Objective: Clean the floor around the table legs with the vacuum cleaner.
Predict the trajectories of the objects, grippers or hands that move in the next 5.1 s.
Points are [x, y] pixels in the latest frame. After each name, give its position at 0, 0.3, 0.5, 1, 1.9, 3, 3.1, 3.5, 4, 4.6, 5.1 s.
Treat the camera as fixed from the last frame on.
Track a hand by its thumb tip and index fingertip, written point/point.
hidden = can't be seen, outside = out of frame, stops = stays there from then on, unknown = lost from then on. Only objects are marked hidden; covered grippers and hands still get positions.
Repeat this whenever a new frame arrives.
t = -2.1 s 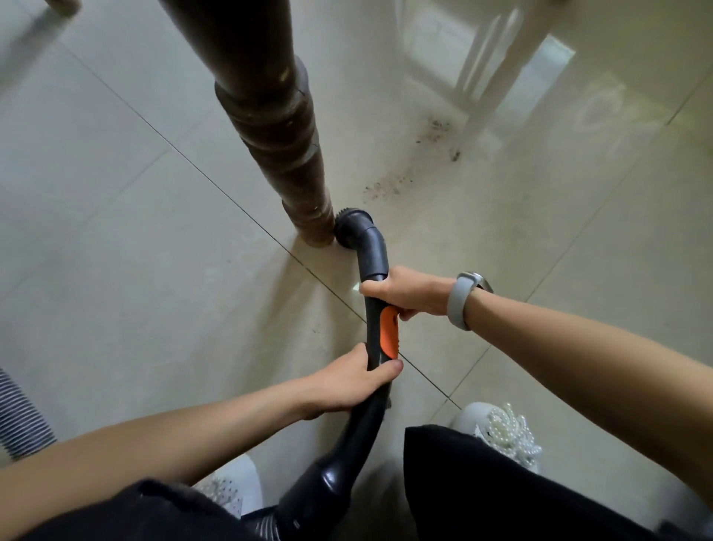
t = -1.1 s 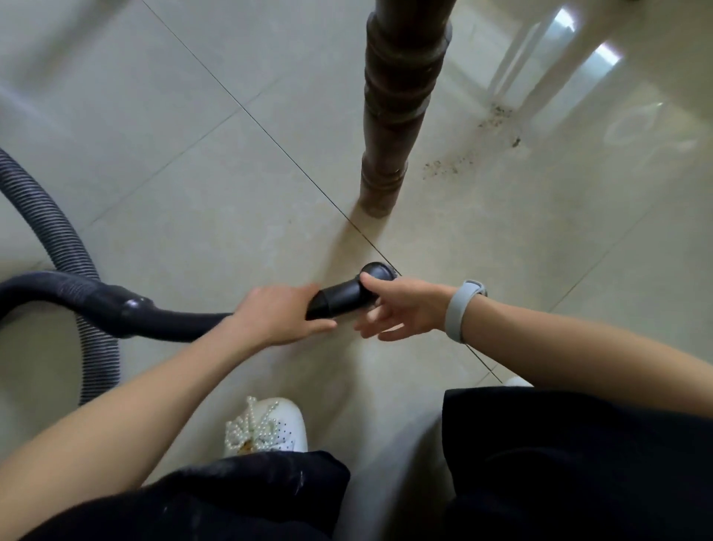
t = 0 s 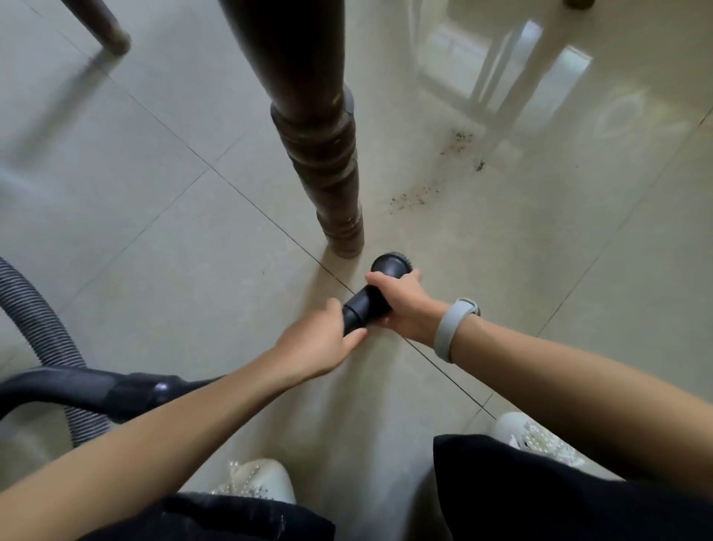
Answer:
black vacuum hose with orange-trimmed handle and brush nozzle: [295, 351] [415, 313] [434, 300] [466, 315] [404, 339] [338, 300] [338, 295] [363, 273] [360, 262] [425, 251] [423, 221]
left hand: [366, 328]/[337, 320] [439, 313]/[423, 308] [457, 301]/[433, 306] [489, 312]/[471, 328] [424, 341]/[404, 345] [371, 288]/[331, 314] [370, 282]/[333, 308] [400, 258]/[361, 291] [390, 247]/[353, 282] [457, 239]/[415, 268] [441, 215]/[408, 248]
right hand: [367, 274]/[396, 271] [437, 199]/[452, 184] [412, 185]/[436, 140] [382, 242]/[372, 196] [404, 232]/[422, 192] [390, 228]/[394, 237] [390, 224]/[396, 233] [398, 225]/[397, 233] [396, 210]/[391, 227] [458, 197]/[448, 215] [447, 152]/[443, 172]

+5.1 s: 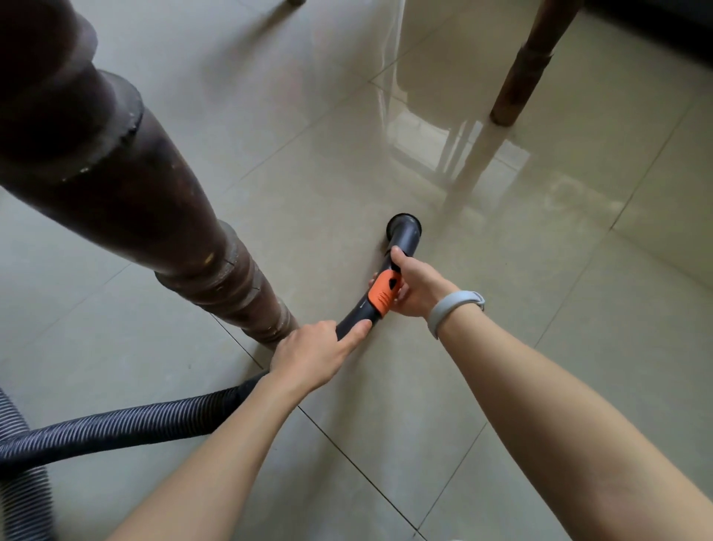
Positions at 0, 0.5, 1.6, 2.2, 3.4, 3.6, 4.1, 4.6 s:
black vacuum hose with orange-trimmed handle and brush nozzle: [356, 318] [349, 379] [400, 352] [348, 375] [503, 256] [518, 237] [527, 205] [560, 239]
left hand: [369, 318]/[338, 349] [355, 383]/[320, 407] [403, 375]/[364, 390] [359, 394]/[320, 420] [507, 278]/[473, 284] [525, 256]/[490, 259] [535, 219]/[504, 226] [561, 251]/[533, 254]
right hand: [384, 248]/[381, 266] [391, 308]/[384, 324] [432, 279]/[426, 297] [383, 295]/[381, 312] [518, 203]/[515, 217] [533, 181]/[528, 196] [541, 149]/[535, 166] [587, 190]/[578, 204]

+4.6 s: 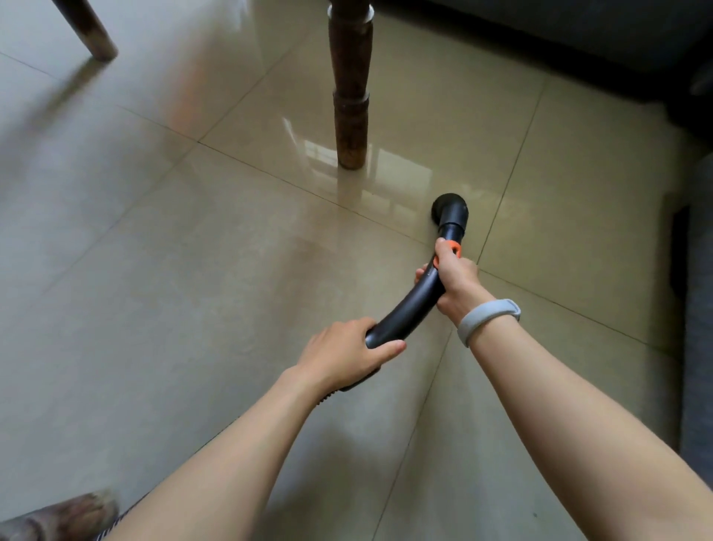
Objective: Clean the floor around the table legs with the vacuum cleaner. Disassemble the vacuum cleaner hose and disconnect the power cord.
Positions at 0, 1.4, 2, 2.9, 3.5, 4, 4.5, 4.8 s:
black vacuum hose with orange-trimmed handle and brush nozzle: [410, 310] outside hidden hidden hidden hidden hidden hidden
left hand: [402, 338]/[379, 341] outside unknown
right hand: [433, 242]/[430, 257] [317, 489]/[317, 504] unknown

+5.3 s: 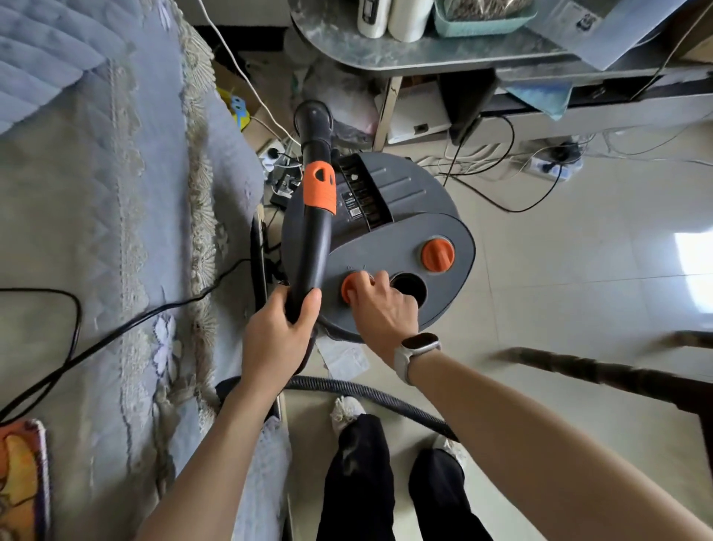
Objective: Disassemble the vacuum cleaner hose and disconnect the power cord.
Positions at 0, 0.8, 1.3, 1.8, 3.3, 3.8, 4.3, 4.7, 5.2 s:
black vacuum hose with orange-trimmed handle and brush nozzle: [311, 254] [370, 253] [497, 101] [515, 132] [503, 200] [576, 188] [569, 222] [555, 220] [546, 218]
left hand: [312, 288]/[305, 299] [361, 267]/[350, 273] [351, 116]/[308, 85] [406, 80]/[391, 46] [376, 150]/[346, 144] [421, 199]/[388, 171] [405, 163]/[366, 130] [388, 156]/[349, 133] [398, 160]/[359, 152]
right hand: [357, 284]/[366, 280] [389, 234]/[394, 202] [575, 103]/[603, 91] [540, 132]/[545, 99] [497, 204]/[507, 199] [576, 187]/[591, 193] [563, 219]/[581, 222] [538, 220]/[552, 229] [526, 215]/[540, 229]

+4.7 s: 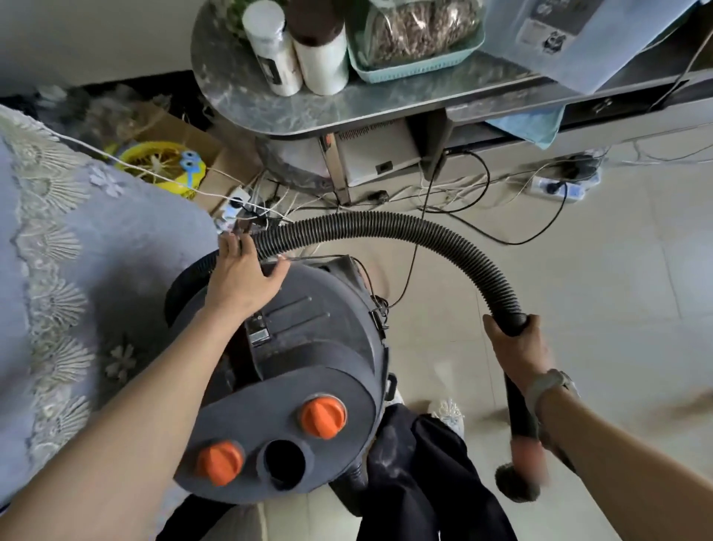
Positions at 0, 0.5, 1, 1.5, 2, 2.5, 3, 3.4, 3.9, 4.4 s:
black vacuum hose with orange-trimmed handle and brush nozzle: [510, 318] [497, 315] [495, 346] [448, 423] [378, 456] [377, 456] [421, 377] stops
left hand: [284, 259]/[240, 233] [299, 260]/[266, 244] [287, 269]/[265, 257] [308, 487]/[292, 445] [287, 512]/[267, 466] outside/[291, 489] [448, 536]/[431, 463] outside outside [563, 186]/[565, 179]
right hand: [487, 318]/[509, 327] [472, 312]/[494, 325] [467, 340]/[482, 354] [433, 401]/[441, 418] [364, 459]/[384, 440] [384, 472]/[407, 436] [555, 508]/[550, 453] outside outside [598, 209]/[592, 191]

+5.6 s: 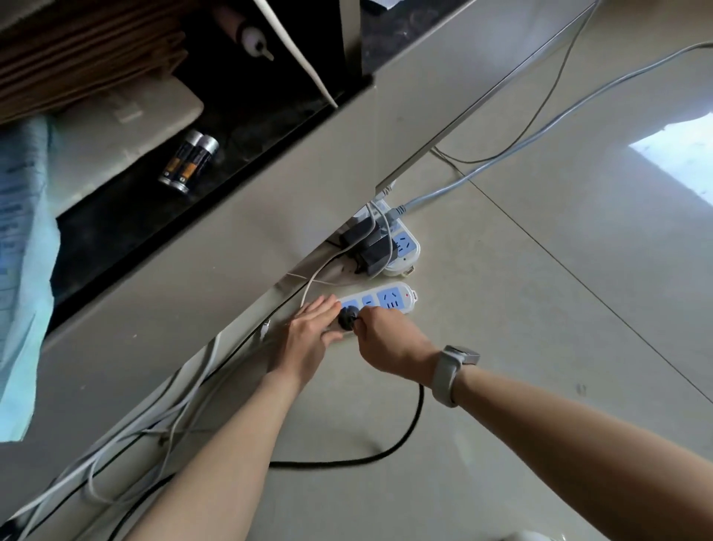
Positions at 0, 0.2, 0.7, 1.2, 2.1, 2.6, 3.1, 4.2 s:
black power cord with plug: [401, 443] [424, 441] [477, 428] hidden hidden hidden hidden hidden
left hand: [333, 342]/[332, 308] [336, 343]/[337, 308] [359, 357]/[344, 323] unknown
right hand: [365, 321]/[371, 334] [368, 322]/[369, 334] [423, 308]/[414, 324] unknown

